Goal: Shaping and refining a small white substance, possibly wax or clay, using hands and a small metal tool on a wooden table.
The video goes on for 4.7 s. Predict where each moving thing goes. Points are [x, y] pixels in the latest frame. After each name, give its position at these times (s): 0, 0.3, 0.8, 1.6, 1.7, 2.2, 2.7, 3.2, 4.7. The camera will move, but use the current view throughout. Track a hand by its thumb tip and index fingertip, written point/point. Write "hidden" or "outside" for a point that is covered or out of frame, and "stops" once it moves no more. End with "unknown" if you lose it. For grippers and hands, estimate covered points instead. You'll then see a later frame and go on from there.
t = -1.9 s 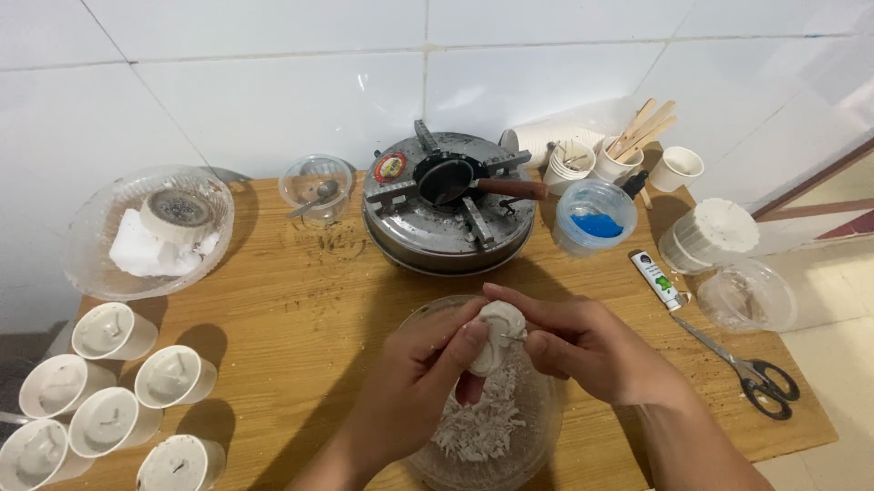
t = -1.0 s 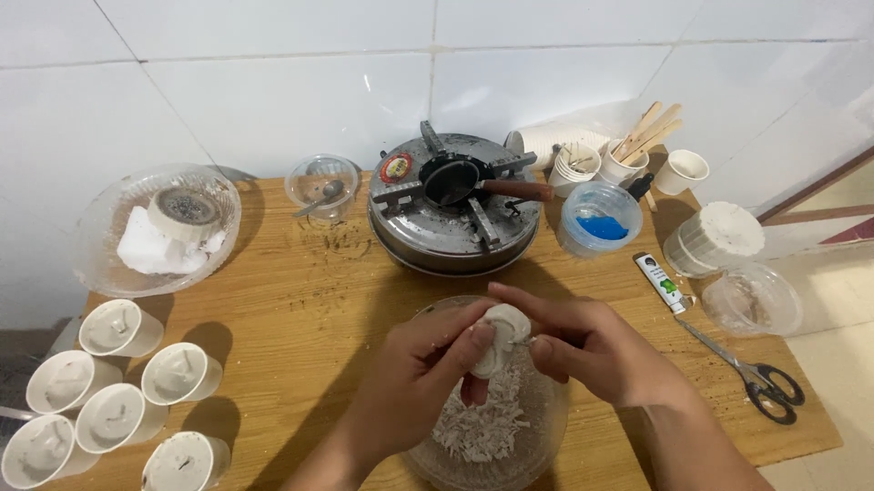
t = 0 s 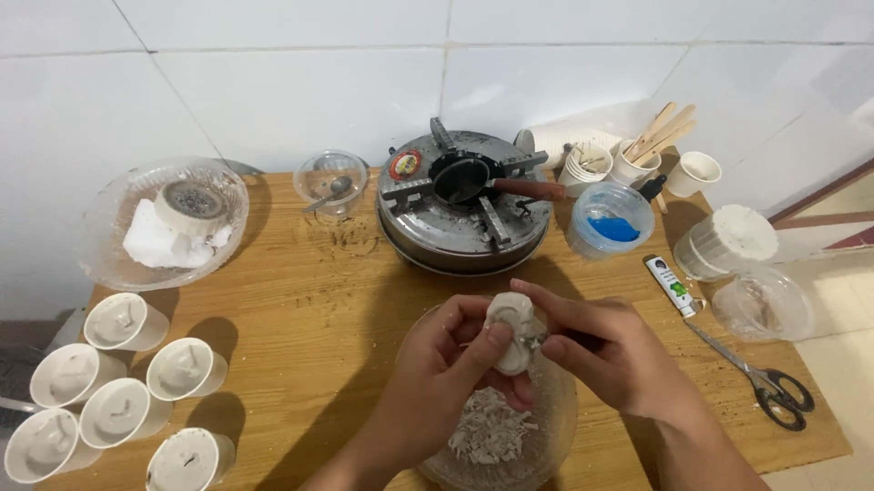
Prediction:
small white wax piece: [511, 331] [519, 339] [515, 333] [518, 344] [522, 349] [524, 351] [522, 347] [521, 345] [513, 339]
small metal carving knife: [549, 341] [557, 344] [552, 337] [552, 343] [553, 344] [549, 360] [548, 352] [548, 345] [548, 334]
left hand: [504, 328]/[517, 324] [510, 336]/[533, 328] [502, 331]/[525, 315] [510, 340]/[531, 340] [511, 343]/[534, 341] [513, 343]/[540, 331] [511, 341]/[540, 328] [509, 338]/[538, 330] [499, 327]/[530, 331]
right hand: [542, 340]/[519, 284] [545, 349]/[522, 291] [540, 342]/[524, 288] [541, 353]/[524, 295] [544, 355]/[523, 298] [545, 367]/[509, 303] [543, 356]/[512, 301] [541, 353]/[517, 299] [536, 342]/[516, 289]

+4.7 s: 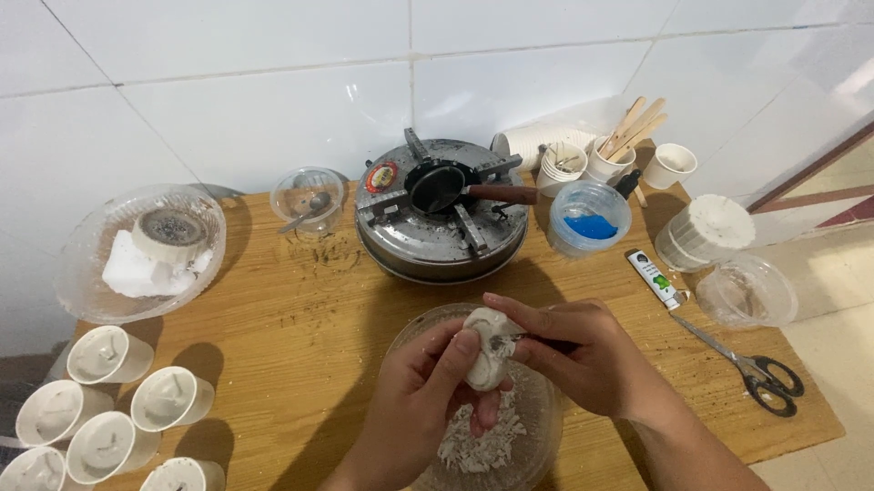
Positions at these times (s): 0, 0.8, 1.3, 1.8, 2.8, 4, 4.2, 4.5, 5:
small white wax piece: [488, 348] [492, 347] [490, 346] [490, 345] [484, 342] [417, 297] [418, 291] [429, 293] [466, 331]
small metal carving knife: [524, 340] [525, 360] [523, 355] [523, 353] [514, 344] [507, 390] [507, 374] [542, 289] [507, 314]
left hand: [472, 336]/[505, 338] [479, 341]/[506, 338] [477, 341]/[505, 322] [472, 337]/[503, 325] [468, 333]/[501, 315] [415, 306]/[430, 278] [403, 297]/[428, 264] [412, 294]/[441, 280] [455, 318]/[469, 337]
right hand: [513, 348]/[491, 297] [515, 370]/[484, 386] [517, 358]/[463, 316] [515, 359]/[474, 300] [504, 352]/[473, 289] [492, 417]/[550, 381] [528, 382]/[559, 370] [549, 306]/[537, 300] [517, 319]/[510, 311]

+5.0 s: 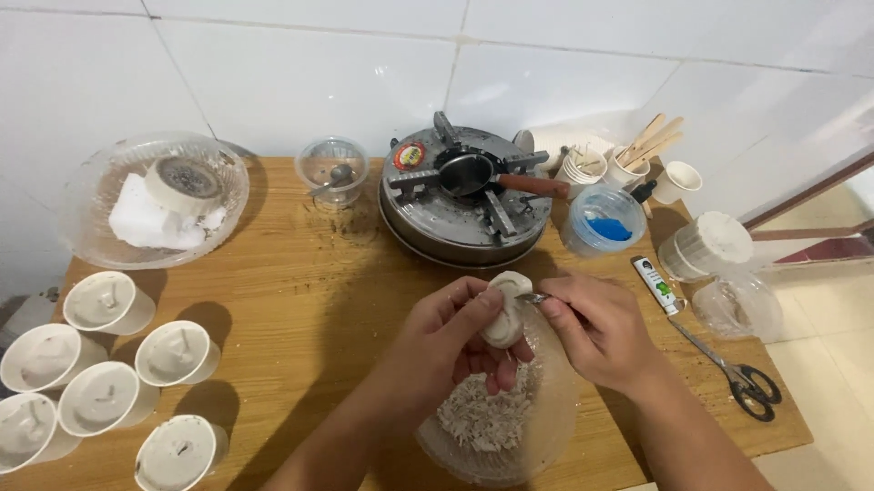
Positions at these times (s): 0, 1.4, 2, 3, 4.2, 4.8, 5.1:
small metal carving knife: [537, 299] [548, 306] [544, 304] [521, 305] [515, 322] stops
left hand: [497, 294]/[506, 315] [506, 303]/[523, 318] [506, 302]/[520, 321] [479, 284]/[520, 282] [477, 297]/[521, 286] stops
right hand: [549, 303]/[538, 297] [552, 307]/[550, 305] [550, 306]/[548, 306] [527, 313]/[524, 305] [520, 335]/[534, 355] [521, 333]/[527, 349] [522, 332]/[511, 319]

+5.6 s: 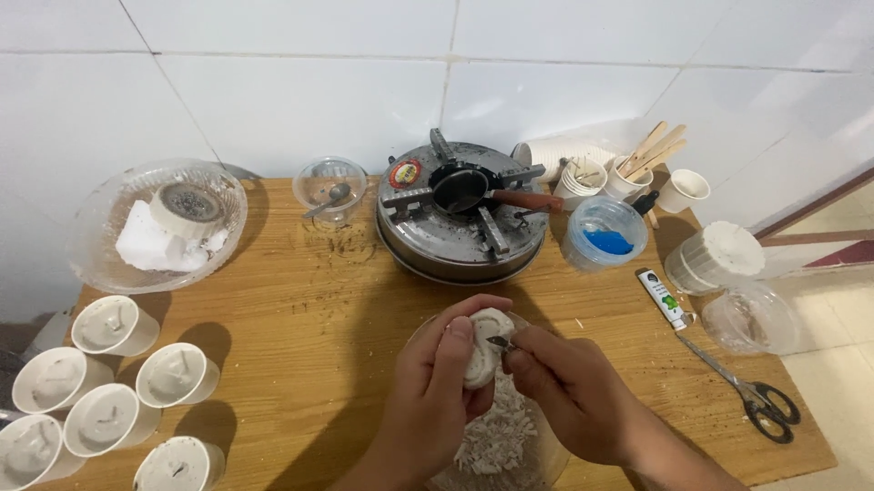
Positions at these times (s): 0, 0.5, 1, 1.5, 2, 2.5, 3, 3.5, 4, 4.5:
small white wax piece: [485, 346] [484, 342] [481, 342] [486, 348] [488, 354] [489, 357] [490, 339] [500, 351] [502, 334] [511, 339]
small metal carving knife: [504, 344] [503, 339] [499, 336] [502, 346] [502, 360] [502, 366] [531, 333] [561, 340] [547, 304] [559, 303]
left hand: [465, 321]/[510, 311] [462, 318]/[507, 305] [459, 316]/[502, 306] [466, 321]/[510, 313] [473, 322]/[517, 323] [475, 322]/[521, 328] [472, 323]/[495, 300] [493, 350]/[504, 309] [505, 346]/[505, 303] [524, 367]/[516, 311]
right hand: [512, 357]/[526, 381] [513, 355]/[515, 365] [512, 354]/[499, 332] [512, 362]/[531, 384] [515, 372]/[533, 399] [516, 374]/[533, 402] [535, 343]/[525, 328] [565, 340]/[543, 345] [539, 319]/[519, 315] [532, 323]/[514, 313]

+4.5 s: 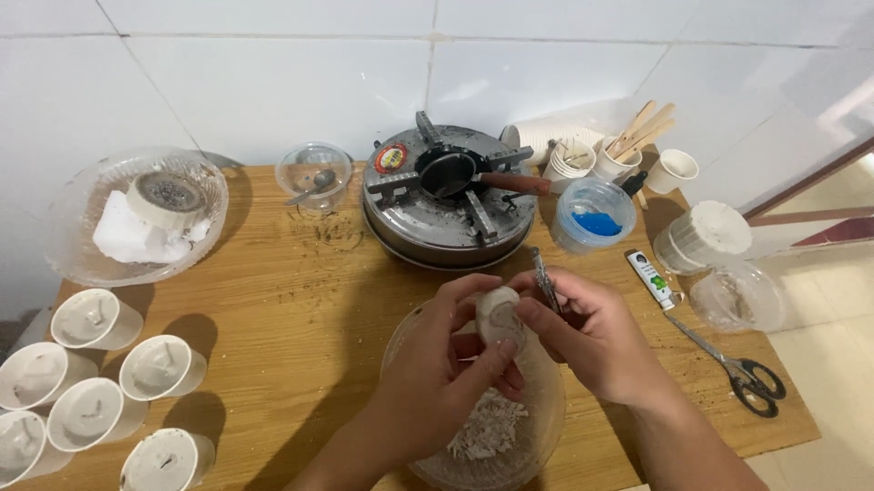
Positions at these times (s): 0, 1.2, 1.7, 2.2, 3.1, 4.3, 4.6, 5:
small white wax piece: [498, 321] [492, 318] [482, 318] [473, 299] [483, 302] [487, 308] stops
small metal carving knife: [546, 284] [566, 273] [524, 313] [526, 304] [530, 312] [523, 324] stops
left hand: [510, 347]/[503, 292] [493, 325]/[501, 286] [474, 313]/[491, 278] [476, 305]/[478, 267] [487, 315]/[474, 295] [503, 328]/[477, 308] [502, 329]/[472, 312] [502, 330]/[472, 315]
right hand: [520, 304]/[502, 295] [564, 287]/[523, 298] [543, 327]/[526, 332] [541, 321]/[529, 314] [545, 327]/[519, 316] [522, 344]/[526, 348] [519, 341]/[517, 336] [518, 339]/[524, 343]

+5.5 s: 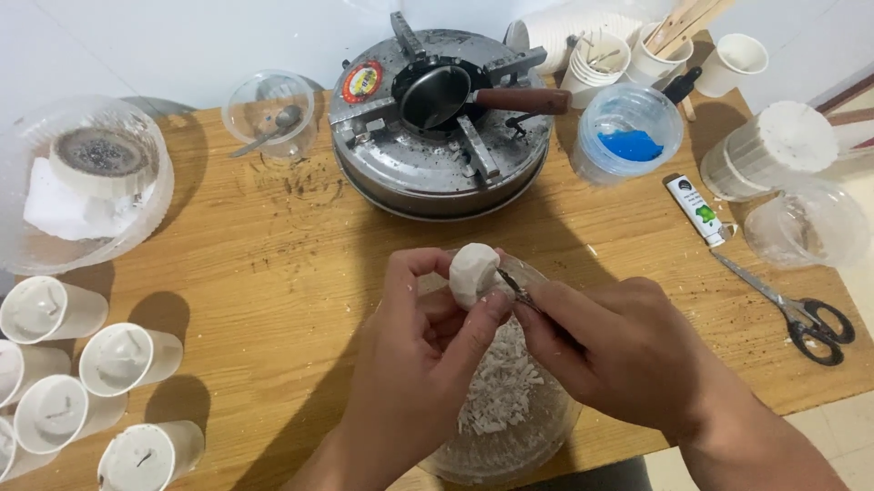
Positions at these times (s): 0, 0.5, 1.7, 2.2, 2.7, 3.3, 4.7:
small white wax piece: [477, 277] [475, 274] [472, 293] [498, 316] [497, 319] [492, 310] [490, 320]
small metal carving knife: [524, 296] [523, 294] [555, 256] [538, 282] [536, 285] [527, 281] [517, 296]
left hand: [501, 304]/[468, 280] [497, 300]/[463, 277] [489, 299]/[481, 269] [485, 306]/[517, 282] [485, 305]/[521, 294] [477, 295]/[513, 279] [468, 294]/[491, 301]
right hand: [524, 312]/[534, 320] [526, 314]/[507, 283] [557, 281]/[541, 288] [547, 284]/[525, 285] [546, 289]/[527, 277] [536, 283]/[528, 283] [527, 300]/[507, 251]

